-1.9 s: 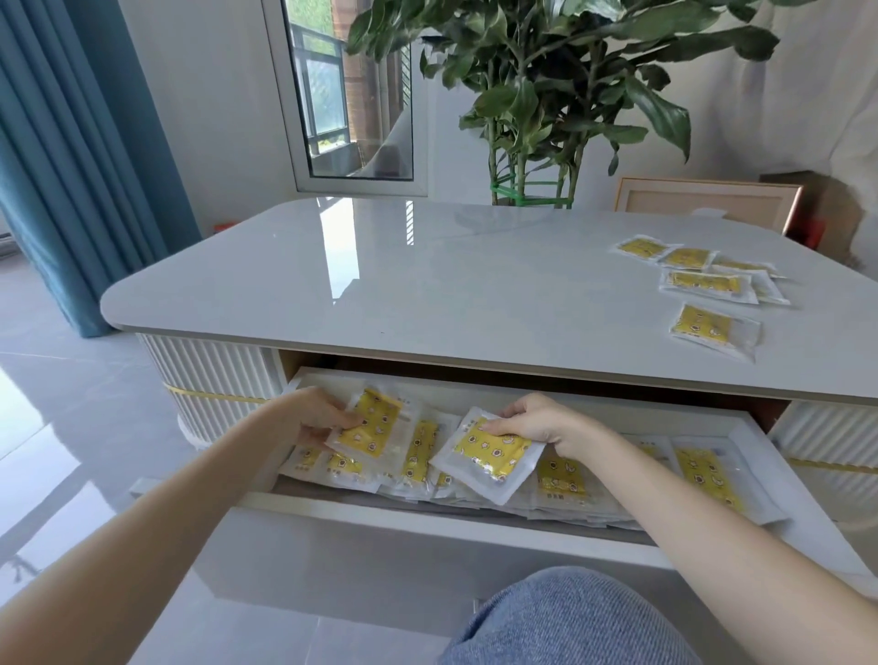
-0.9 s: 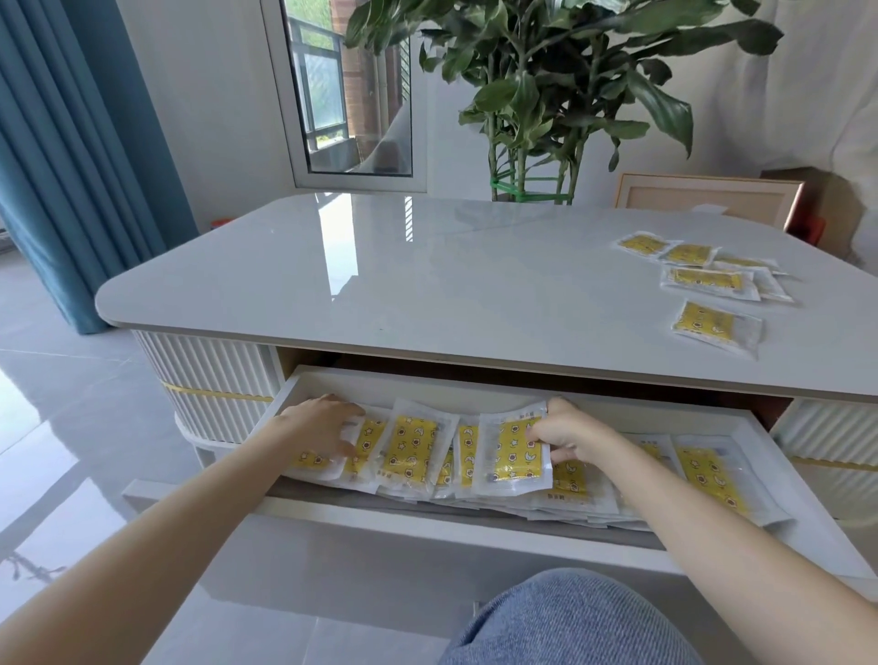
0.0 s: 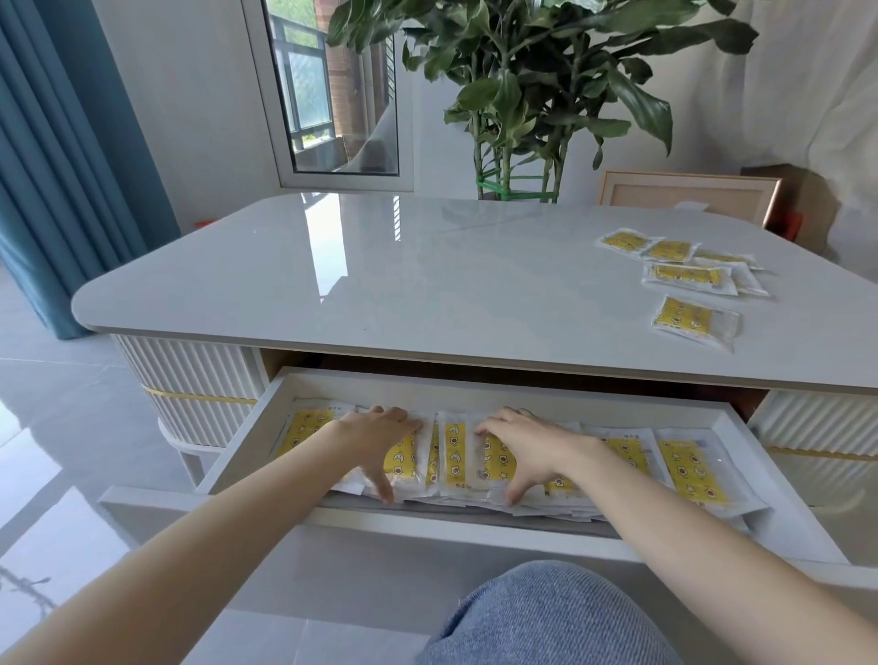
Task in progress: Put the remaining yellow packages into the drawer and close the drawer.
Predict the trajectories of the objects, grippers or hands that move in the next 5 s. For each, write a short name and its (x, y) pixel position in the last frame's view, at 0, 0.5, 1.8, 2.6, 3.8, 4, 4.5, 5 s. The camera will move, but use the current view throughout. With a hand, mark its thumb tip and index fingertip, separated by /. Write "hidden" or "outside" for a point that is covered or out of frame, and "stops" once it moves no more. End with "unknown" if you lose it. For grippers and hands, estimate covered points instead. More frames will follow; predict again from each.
yellow package in clear wrapper: (687, 318) (687, 318) (688, 299) (507, 294) (485, 288) (487, 286) (495, 295) (486, 361)
pair of yellow packages: (696, 277) (696, 277) (690, 269) (600, 300) (616, 302) (610, 302) (608, 309) (638, 405)
left hand: (389, 500)/(423, 414) (469, 420)/(476, 387) (701, 309)/(710, 295) (525, 293)/(514, 285) (495, 300)/(486, 269) (496, 298)/(487, 269) (495, 298)/(486, 259) (491, 355)/(509, 333)
right hand: (501, 503)/(474, 424) (535, 401)/(520, 392) (707, 278)/(691, 269) (611, 310)/(596, 301) (592, 292)/(626, 303) (578, 304)/(635, 300) (573, 316)/(615, 309) (607, 404)/(607, 416)

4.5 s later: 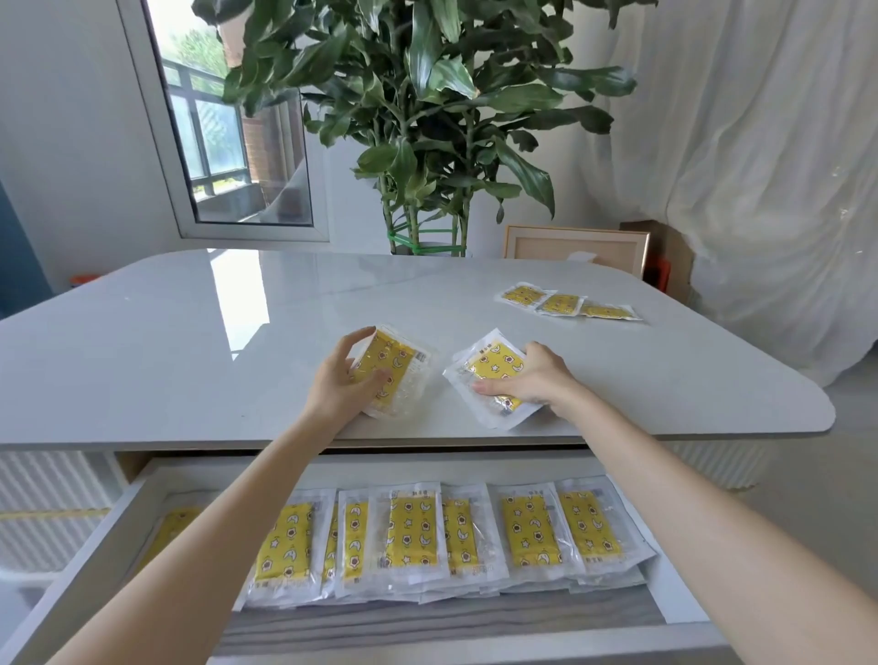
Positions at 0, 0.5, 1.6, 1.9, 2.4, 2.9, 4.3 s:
yellow package in clear wrapper: (386, 369) (364, 455) (448, 527) (473, 523) (480, 515) (432, 517) (412, 523)
pair of yellow packages: (498, 376) (512, 473) (543, 503) (595, 501) (591, 520) stops
left hand: (388, 371)/(377, 330) (372, 446)/(392, 418) (449, 532)/(470, 509) (474, 528)/(496, 502) (482, 521)/(499, 493) (438, 521)/(453, 498) (404, 486)/(410, 462)
right hand: (468, 383)/(510, 370) (493, 487)/(499, 494) (540, 501)/(578, 503) (613, 498)/(633, 505) (576, 536)/(585, 504) (527, 519)/(519, 492) (487, 485)/(471, 469)

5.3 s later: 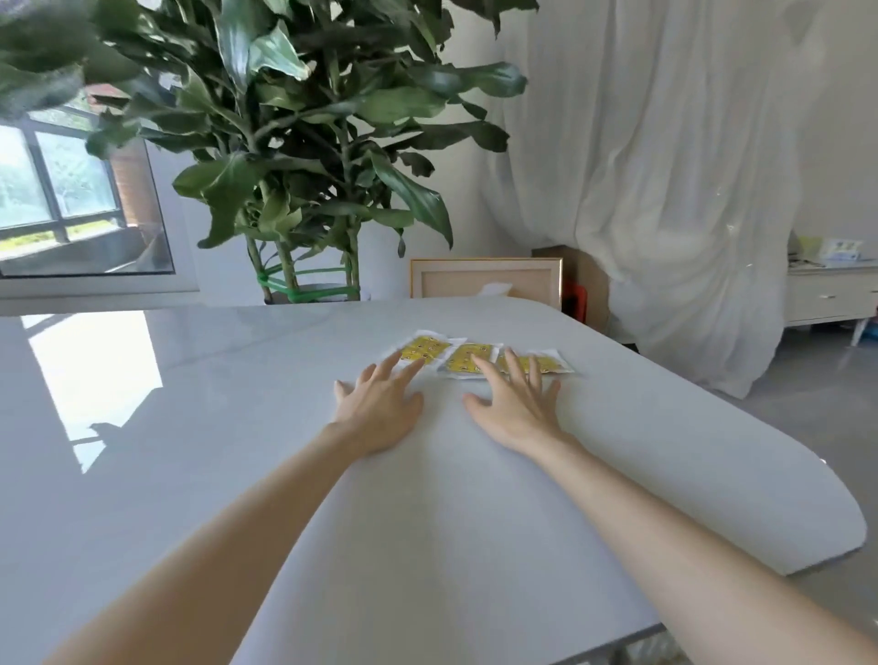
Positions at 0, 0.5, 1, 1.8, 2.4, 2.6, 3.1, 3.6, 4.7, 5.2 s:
yellow package in clear wrapper: (423, 350) (420, 352) (364, 393) (91, 553) (124, 528) (153, 531) (169, 541) (164, 541) (135, 566) outside
yellow package in clear wrapper: (468, 358) (467, 359) (441, 391) (236, 610) (271, 566) (347, 474) (405, 455) (346, 474) (308, 478) outside
yellow package in clear wrapper: (536, 363) (527, 363) (507, 383) (409, 511) (409, 511) (400, 507) (382, 500) (344, 512) (267, 547) hidden
left hand: (419, 391)/(422, 354) (423, 378)/(426, 362) (368, 435)/(375, 412) (51, 627)/(93, 593) (125, 522)/(55, 480) (153, 526)/(87, 464) (158, 535)/(110, 464) (161, 532)/(112, 465) (126, 579)/(76, 541) outside
right hand: (467, 393)/(474, 352) (455, 380)/(459, 361) (431, 428)/(431, 400) (289, 590)/(281, 599) (235, 610)/(310, 547) (320, 482)/(374, 467) (413, 460)/(449, 451) (355, 477)/(404, 441) (288, 481)/(331, 462) outside

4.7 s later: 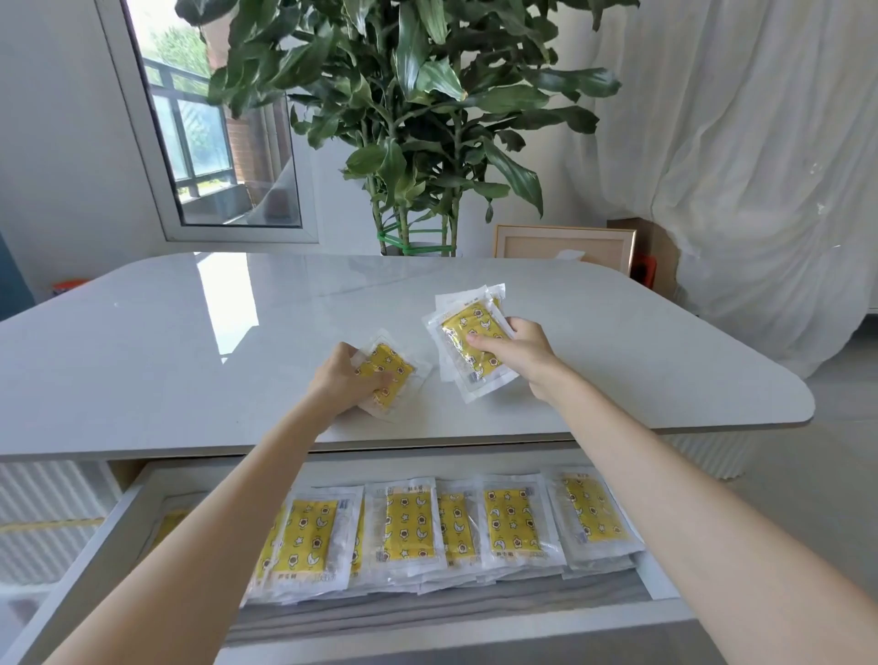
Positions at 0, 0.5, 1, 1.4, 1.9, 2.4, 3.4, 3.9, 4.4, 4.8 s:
yellow package in clear wrapper: (386, 374) (362, 422) (370, 535) (383, 512) (388, 519) (322, 512) (264, 536) (246, 540) hidden hidden
yellow package in clear wrapper: (475, 339) (469, 435) (493, 525) (482, 501) (481, 512) (454, 505) (388, 521) (369, 528) (354, 553) (354, 553)
yellow package in clear wrapper: (479, 347) (489, 470) (489, 564) (482, 528) (494, 543) (477, 547) (477, 547) (477, 547) (477, 547) hidden
left hand: (393, 372)/(361, 358) (363, 417)/(343, 410) (372, 535)/(365, 528) (379, 524)/(376, 519) (386, 524)/(375, 513) (318, 526)/(315, 524) (297, 567)/(303, 498) (298, 564)/(304, 497) (295, 505)/(306, 475) (286, 519)/(294, 483)
right hand: (465, 339)/(480, 338) (460, 432)/(462, 433) (481, 525)/(493, 531) (474, 502)/(493, 489) (474, 499)/(514, 507) (461, 506)/(465, 508) (420, 519)/(423, 529) (377, 541)/(370, 514) (409, 502)/(398, 502) (440, 518)/(441, 524)

